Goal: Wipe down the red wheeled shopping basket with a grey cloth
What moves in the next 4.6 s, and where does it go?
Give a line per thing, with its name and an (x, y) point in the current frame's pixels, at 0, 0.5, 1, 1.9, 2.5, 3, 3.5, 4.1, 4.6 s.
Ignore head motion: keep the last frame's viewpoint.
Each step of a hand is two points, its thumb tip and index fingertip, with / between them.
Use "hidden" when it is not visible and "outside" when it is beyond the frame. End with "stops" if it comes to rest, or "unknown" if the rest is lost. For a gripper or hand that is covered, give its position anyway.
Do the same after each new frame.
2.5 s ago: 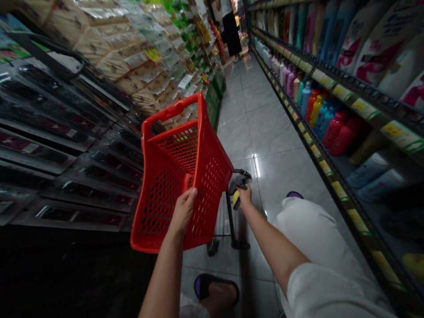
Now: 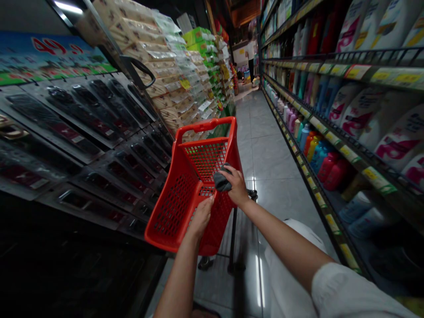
red wheeled shopping basket: (197, 185) (197, 185) (199, 184) (202, 182) (202, 180) (204, 178) (206, 176) (208, 174) (209, 174)
grey cloth: (222, 180) (216, 203) (215, 214) (216, 218) (235, 195) (216, 220) (223, 193) (226, 196) (232, 191)
left hand: (216, 196)/(221, 199) (203, 193)/(216, 196) unknown
right hand: (228, 184)/(217, 172) (223, 199)/(210, 190) (220, 212)/(207, 207) (217, 221)/(205, 218) (234, 195)/(231, 185) (214, 222)/(210, 211) (221, 197)/(224, 184) (221, 201)/(226, 189) (228, 198)/(230, 189)

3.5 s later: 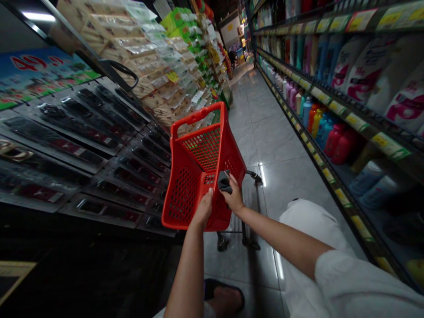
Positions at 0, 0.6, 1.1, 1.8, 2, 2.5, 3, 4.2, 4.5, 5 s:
red wheeled shopping basket: (204, 169) (206, 166) (207, 166) (205, 166) (204, 167) (202, 167) (197, 172) (196, 174) (195, 173) (192, 173)
grey cloth: (225, 183) (228, 185) (234, 179) (222, 191) (235, 197) (232, 194) (237, 193) (236, 193) (238, 194) (233, 182)
right hand: (223, 187)/(224, 174) (224, 191)/(228, 179) (231, 186)/(232, 178) (224, 194)/(220, 183) (232, 202)/(230, 191) (229, 198)/(228, 189) (234, 196)/(232, 191) (230, 185)/(229, 183) (233, 187)/(232, 185) (230, 182)/(230, 173)

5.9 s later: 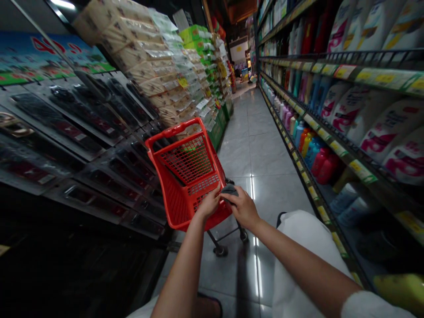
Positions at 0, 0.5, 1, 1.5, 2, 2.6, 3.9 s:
grey cloth: (229, 192) (238, 190) (237, 198) (235, 207) (233, 206) (235, 210) (229, 188)
left hand: (224, 194)/(228, 185) (232, 186)/(233, 186) (223, 198)/(217, 210) (221, 196)/(214, 208) (221, 194)/(213, 206) (221, 195)/(212, 206) (218, 175)/(226, 188)
right hand: (234, 202)/(220, 192) (243, 203)/(228, 192) (237, 193)/(231, 184) (233, 201)/(230, 192) (232, 201)/(230, 189) (238, 204)/(235, 200) (223, 192)/(221, 184)

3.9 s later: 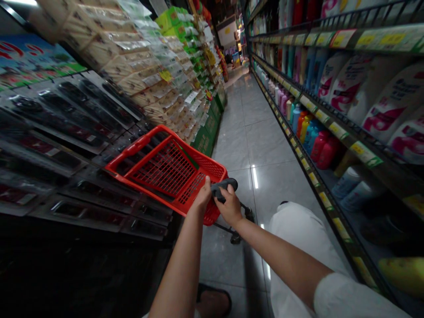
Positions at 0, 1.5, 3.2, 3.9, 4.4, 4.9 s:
grey cloth: (223, 187) (232, 198) (236, 175) (234, 189) (234, 187) (232, 183)
left hand: (209, 175)/(220, 187) (220, 174)/(234, 185) (229, 179)/(229, 187) (230, 176)/(226, 182) (225, 189)/(224, 190) (227, 185)/(226, 186)
right hand: (217, 192)/(214, 184) (227, 200)/(225, 194) (237, 177)/(237, 170) (231, 195)/(235, 185) (230, 196)/(230, 186) (229, 191)/(233, 175)

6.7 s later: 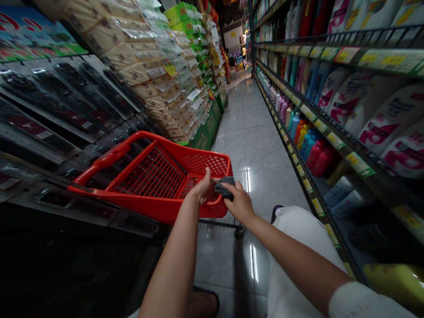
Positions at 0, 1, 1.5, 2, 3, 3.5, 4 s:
grey cloth: (225, 186) (230, 188) (225, 205) (230, 178) (230, 183) (231, 190) (230, 194)
left hand: (210, 164)/(227, 181) (230, 182)/(226, 190) (229, 177)/(222, 187) (229, 178)/(223, 187) (231, 175)/(225, 183) (231, 174)/(227, 182) (211, 196)/(208, 198)
right hand: (227, 199)/(219, 185) (228, 193)/(225, 184) (223, 213)/(217, 203) (226, 190)/(228, 174) (228, 191)/(228, 179) (228, 196)/(228, 184) (227, 201)/(228, 189)

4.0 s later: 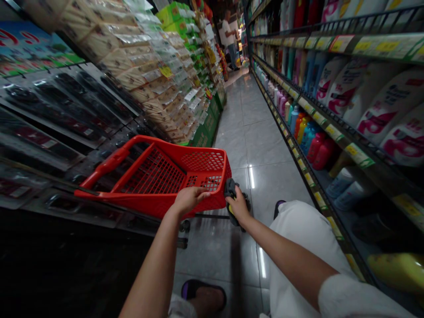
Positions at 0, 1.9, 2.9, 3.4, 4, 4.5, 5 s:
red wheeled shopping basket: (163, 180) (151, 208) (148, 227) (148, 228) (148, 228) (148, 227) hidden
grey cloth: (231, 192) (246, 164) (231, 169) (227, 171) (228, 169) (235, 168) (215, 190)
left hand: (210, 195)/(209, 196) (216, 179)/(211, 190) (201, 164)/(218, 185) (205, 162)/(222, 182) (200, 163)/(226, 176) (204, 164)/(226, 177) unknown
right hand: (227, 199)/(228, 187) (243, 165)/(242, 154) (231, 178)/(230, 166) (229, 177)/(225, 166) (230, 178)/(226, 165) (233, 170)/(232, 170) (215, 201)/(212, 196)

